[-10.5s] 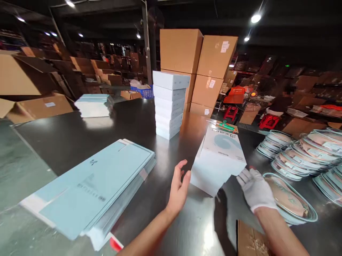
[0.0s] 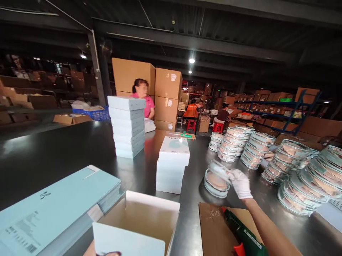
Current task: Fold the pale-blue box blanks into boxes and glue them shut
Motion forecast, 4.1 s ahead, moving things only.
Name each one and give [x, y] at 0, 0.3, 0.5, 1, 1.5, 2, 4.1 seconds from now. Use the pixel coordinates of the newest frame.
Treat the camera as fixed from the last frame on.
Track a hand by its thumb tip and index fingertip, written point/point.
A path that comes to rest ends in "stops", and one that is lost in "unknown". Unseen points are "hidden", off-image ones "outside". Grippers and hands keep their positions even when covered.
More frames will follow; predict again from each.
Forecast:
pale-blue folding box: hidden [165, 236] outside outside [162, 241] [160, 246] [169, 239]
clear oval beauty pouch: [219, 174] [214, 179] [207, 186] [165, 225] [154, 229] hidden hidden

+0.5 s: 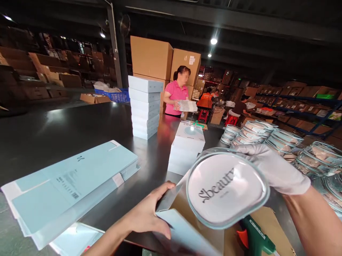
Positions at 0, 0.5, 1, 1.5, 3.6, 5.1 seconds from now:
pale-blue folding box: [187, 231] [180, 244] [176, 215] [173, 219] [181, 215] hidden
green hot glue gun: [258, 237] [258, 237] [258, 237] [258, 237] [253, 225] [248, 239]
clear oval beauty pouch: [221, 176] [187, 203] [169, 204] hidden hidden hidden
left hand: [174, 241]/[177, 193] [164, 238]/[169, 192] [160, 221]/[161, 183] [150, 206]/[158, 199] [171, 215]/[175, 196] [151, 195]/[151, 173]

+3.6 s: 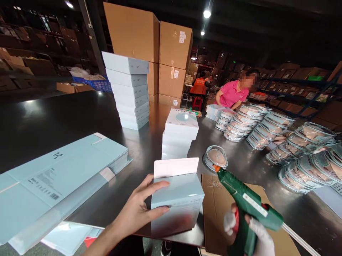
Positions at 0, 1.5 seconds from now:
green hot glue gun: [248, 206] [247, 225]
left hand: [166, 204]/[169, 185] [139, 188]/[139, 165]

